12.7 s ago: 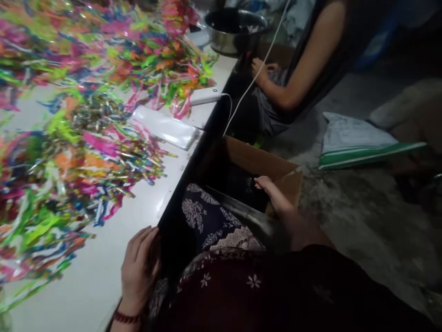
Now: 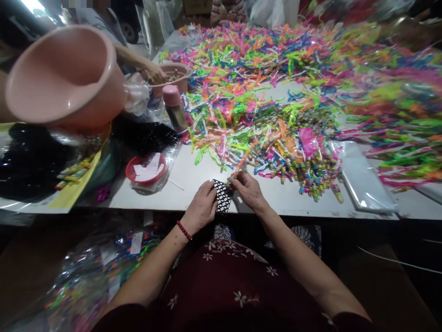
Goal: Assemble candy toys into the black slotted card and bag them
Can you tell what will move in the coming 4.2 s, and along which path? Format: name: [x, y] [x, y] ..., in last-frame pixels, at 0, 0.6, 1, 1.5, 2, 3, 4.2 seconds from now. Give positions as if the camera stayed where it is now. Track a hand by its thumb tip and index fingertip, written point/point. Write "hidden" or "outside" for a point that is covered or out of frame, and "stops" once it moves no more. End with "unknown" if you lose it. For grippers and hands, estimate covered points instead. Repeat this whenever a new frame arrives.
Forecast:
single black slotted card: [221, 196] [230, 199] [231, 195] [230, 192] [226, 196] [231, 190] [223, 194]
orange candy toy: [243, 162] [218, 165] [214, 166] [214, 163] hidden hidden hidden
pink candy toy: hidden hidden hidden [233, 140] [220, 172] [215, 173] [208, 168]
blue candy toy: hidden hidden hidden hidden hidden [246, 161] [214, 173]
left hand: [216, 201]/[220, 193] [227, 201]/[229, 188] [229, 200]/[228, 188] [230, 203]/[225, 190] [226, 204]/[227, 188] [231, 203]/[228, 189] [224, 203]/[229, 191]
right hand: [229, 178]/[233, 179] [221, 177]/[220, 176] [223, 174]/[222, 171] [229, 159]/[231, 157] [223, 178]/[222, 178] [251, 164]/[250, 160] [221, 184]/[221, 184]

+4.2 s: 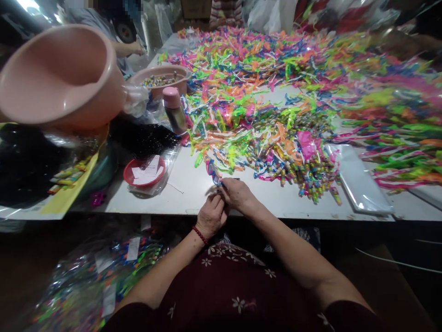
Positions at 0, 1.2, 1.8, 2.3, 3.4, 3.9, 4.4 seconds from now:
single black slotted card: [224, 196] [232, 186] [236, 190] [229, 190] [234, 186] [237, 185] [239, 185]
pink candy toy: [209, 171] [210, 166] [210, 168] [211, 168] [213, 168] [215, 166] [217, 165]
green candy toy: hidden hidden [271, 142] [234, 170] [208, 184] [217, 182] [225, 180]
left hand: [225, 206]/[231, 194] [228, 205]/[233, 194] [231, 204]/[231, 195] [229, 205]/[229, 198] [215, 184]/[214, 184] unknown
right hand: [222, 187]/[222, 187] [223, 188]/[223, 187] [265, 154]/[267, 147] [230, 190]/[228, 187] [223, 194]/[220, 196] unknown

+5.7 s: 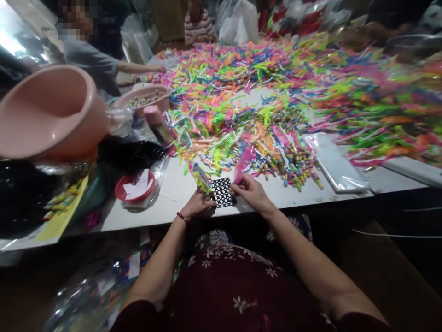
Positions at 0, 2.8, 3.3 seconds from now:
pink candy toy: [242, 168] hidden [203, 182]
orange candy toy: hidden [220, 190] [210, 194]
right hand: [232, 184]/[236, 183] [222, 202]/[223, 206] [218, 206]/[217, 205]

